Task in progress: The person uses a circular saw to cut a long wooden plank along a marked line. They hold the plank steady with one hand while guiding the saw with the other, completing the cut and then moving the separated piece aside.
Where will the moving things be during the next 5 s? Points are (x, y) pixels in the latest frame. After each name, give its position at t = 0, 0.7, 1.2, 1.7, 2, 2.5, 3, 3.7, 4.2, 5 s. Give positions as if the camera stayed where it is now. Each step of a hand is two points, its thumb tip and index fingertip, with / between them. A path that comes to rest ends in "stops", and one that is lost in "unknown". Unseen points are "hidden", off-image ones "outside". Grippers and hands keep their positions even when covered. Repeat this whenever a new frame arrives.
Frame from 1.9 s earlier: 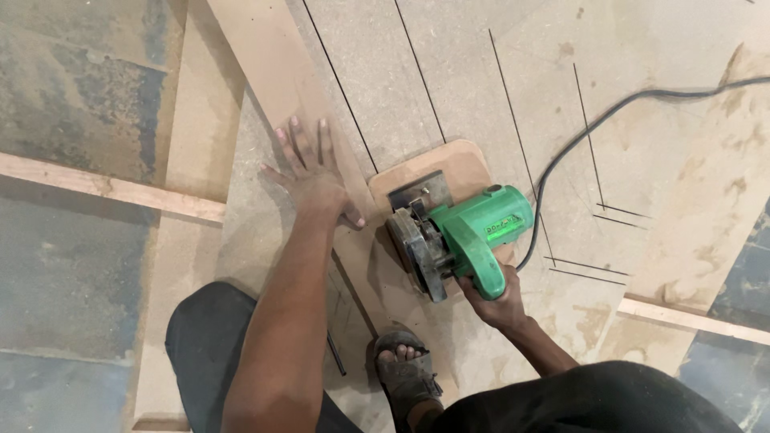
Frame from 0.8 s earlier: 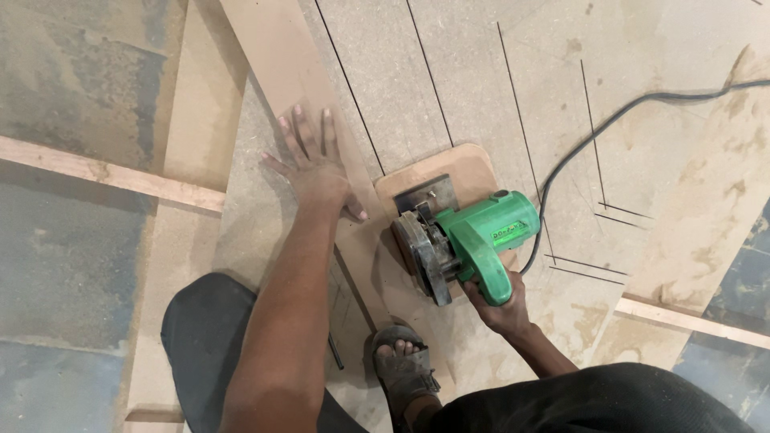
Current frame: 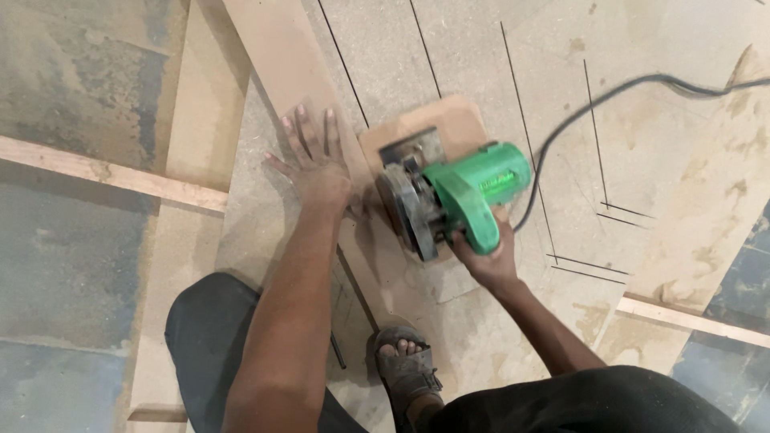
green circular saw with wooden base: (450, 192) (445, 184) (446, 188) (447, 191) (449, 191) (447, 187) (448, 184) (457, 217) (466, 234) (467, 243)
left hand: (350, 163)/(323, 96) (339, 169)/(326, 109) (331, 171)/(325, 112) (356, 197)/(325, 117) (337, 164)/(329, 108) (334, 167)/(325, 108) (334, 168)/(324, 106) (364, 213)/(321, 105) stops
right hand: (454, 236)/(460, 230) (451, 227)/(459, 223) (452, 234)/(459, 231) (454, 232)/(460, 228) (455, 231)/(461, 227) (451, 233)/(459, 231) (451, 230)/(459, 227) (458, 261)/(464, 257) (469, 280)/(472, 278) (468, 286)/(473, 278)

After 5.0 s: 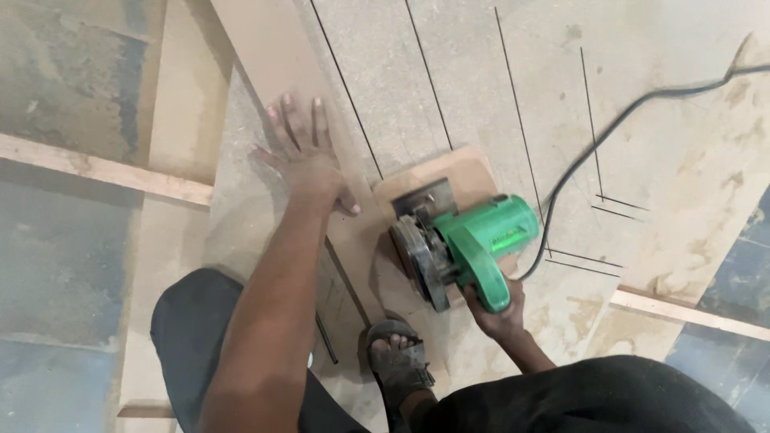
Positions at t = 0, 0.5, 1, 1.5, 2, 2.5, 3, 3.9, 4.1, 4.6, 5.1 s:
green circular saw with wooden base: (462, 243) (445, 182) (546, 115) (572, 128) (587, 132) (601, 182) stops
long flat wooden plank: (312, 137) (312, 137) (312, 137) (312, 137) (312, 137) (312, 137) (312, 137) (312, 137) (312, 137) (312, 137) (283, 132)
silver pencil: (325, 337) (325, 337) (325, 337) (325, 337) (325, 337) (325, 337) (325, 337) (325, 337) (296, 348) (401, 340) (448, 304)
white tape measure with black strap: hidden hidden hidden (311, 355) (311, 355) (311, 355) (296, 350) (266, 340) (270, 340) (378, 335) (445, 309)
left hand: (359, 208)/(313, 101) (344, 154)/(319, 99) (341, 173)/(318, 86) (363, 204)/(317, 95) (360, 203)/(315, 90) (368, 198)/(321, 84) (372, 177)/(346, 89) (291, 308)/(241, 304) (291, 308)/(270, 299) (383, 316)/(379, 308) (386, 293)/(362, 266)
right hand: (467, 285)/(472, 276) (450, 220)/(455, 213) (588, 156)/(588, 153) (568, 168)/(546, 146) (570, 180)/(546, 166) (493, 286)/(487, 293) (580, 386)/(575, 383) (399, 325)/(473, 274) (393, 318)/(469, 268) (414, 303)/(461, 266) (433, 315)/(436, 293)

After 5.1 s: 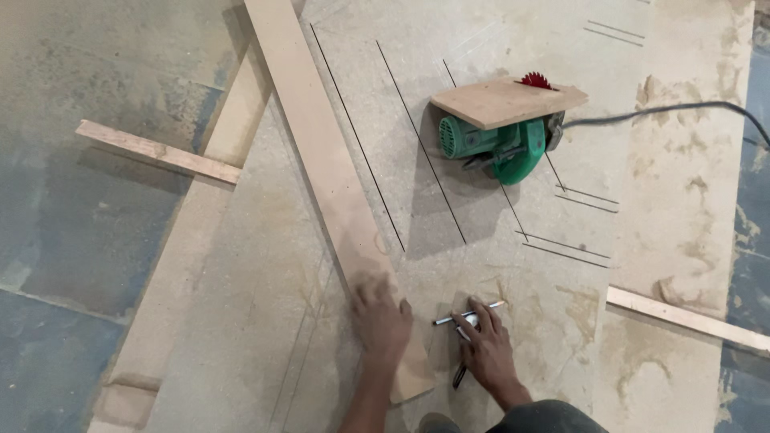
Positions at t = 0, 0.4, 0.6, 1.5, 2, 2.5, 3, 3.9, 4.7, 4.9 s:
long flat wooden plank: (322, 159) (312, 158) (303, 192) (280, 228) (274, 217) (264, 218) (269, 218) (265, 218) (262, 202) (261, 200)
silver pencil: (468, 313) (528, 321) (536, 316) stops
white tape measure with black strap: (469, 325) (544, 337) (550, 333) stops
left hand: (407, 304)/(383, 278) (392, 288)/(349, 249) (363, 293)/(314, 258) (323, 253)/(279, 216) (313, 240)/(286, 212) (308, 218)/(273, 178) (312, 220)/(275, 178) (313, 220)/(276, 176) (301, 193)/(269, 160) (301, 193)/(268, 159)
right hand: (464, 344)/(457, 311) (485, 357)/(496, 322) (401, 405)/(400, 348) (327, 413)/(321, 401) (324, 406)/(323, 386) (306, 384)/(296, 350) (307, 376)/(303, 324) (306, 380)/(298, 329) stops

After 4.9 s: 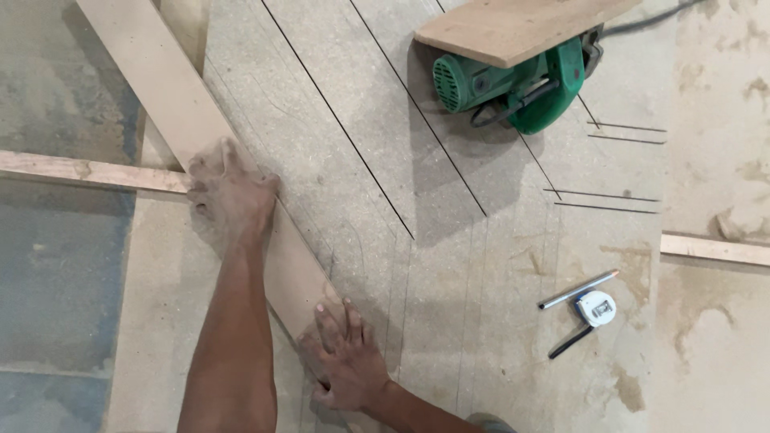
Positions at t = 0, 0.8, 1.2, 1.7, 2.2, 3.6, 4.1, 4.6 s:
long flat wooden plank: (236, 186) (238, 191) (241, 192) (238, 193) (239, 192) (242, 191) (250, 180) (262, 178)
left hand: (273, 180)/(226, 143) (277, 183)/(228, 145) (270, 175)/(226, 146) (269, 174)/(227, 143) (273, 177)/(229, 144) (274, 180)/(234, 148) (289, 203)/(247, 142) (295, 202)/(261, 141)
right hand: (320, 391)/(305, 338) (323, 389)/(307, 337) (325, 387)/(307, 338) (322, 389)/(308, 338) (325, 391)/(309, 339) (328, 392)/(307, 342) (364, 374)/(355, 331) (341, 386)/(349, 323)

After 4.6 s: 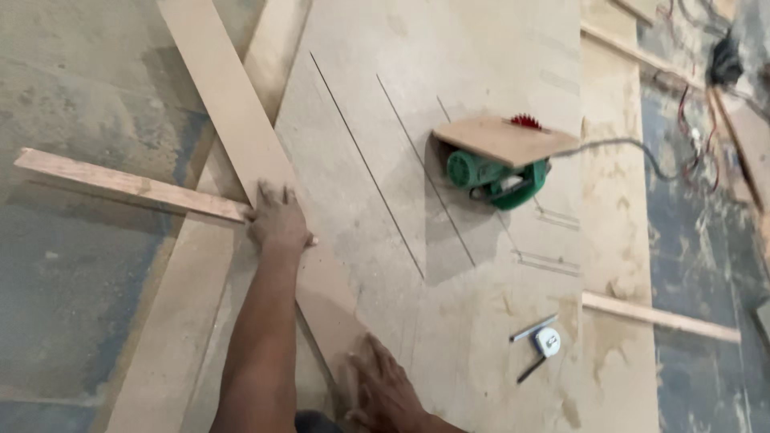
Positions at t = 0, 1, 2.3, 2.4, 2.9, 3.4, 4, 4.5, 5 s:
long flat wooden plank: (283, 216) (311, 213) (312, 221) (312, 218) (311, 223) (308, 223) (311, 221) (322, 213) (322, 213)
left hand: (314, 239)/(284, 184) (305, 219)/(264, 191) (302, 222)/(274, 195) (301, 222)/(272, 197) (320, 260)/(286, 200) (328, 255)/(304, 210) (323, 247)/(296, 198) (335, 262)/(302, 207) (332, 259)/(304, 206)
right hand: (349, 417)/(352, 355) (342, 411)/(338, 358) (340, 419)/(331, 363) (340, 417)/(331, 361) (359, 395)/(356, 340) (400, 340)/(396, 337) (424, 249)/(416, 236) (530, 195)/(491, 190) (531, 156)/(515, 153)

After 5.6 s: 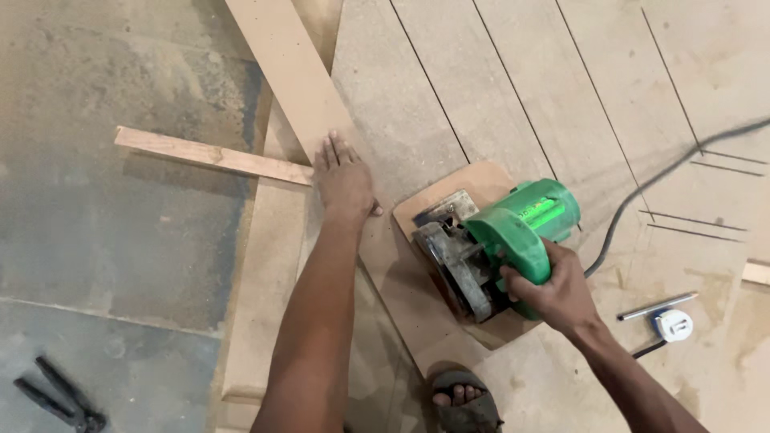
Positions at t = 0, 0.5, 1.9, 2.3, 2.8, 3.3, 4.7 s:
green circular saw with wooden base: (487, 247) (476, 250) (518, 215) (475, 223) (460, 219) (460, 216) (439, 195)
left hand: (371, 206)/(343, 139) (365, 205)/(340, 129) (372, 206)/(348, 128) (375, 206)/(347, 128) (374, 205)/(348, 129) (374, 205)/(348, 129) (378, 204)/(355, 128)
right hand: (508, 269)/(505, 250) (503, 267)/(501, 251) (552, 231)/(556, 218) (511, 243)/(509, 230) (491, 249)/(491, 239) (494, 254)/(494, 253) (465, 158)/(469, 158)

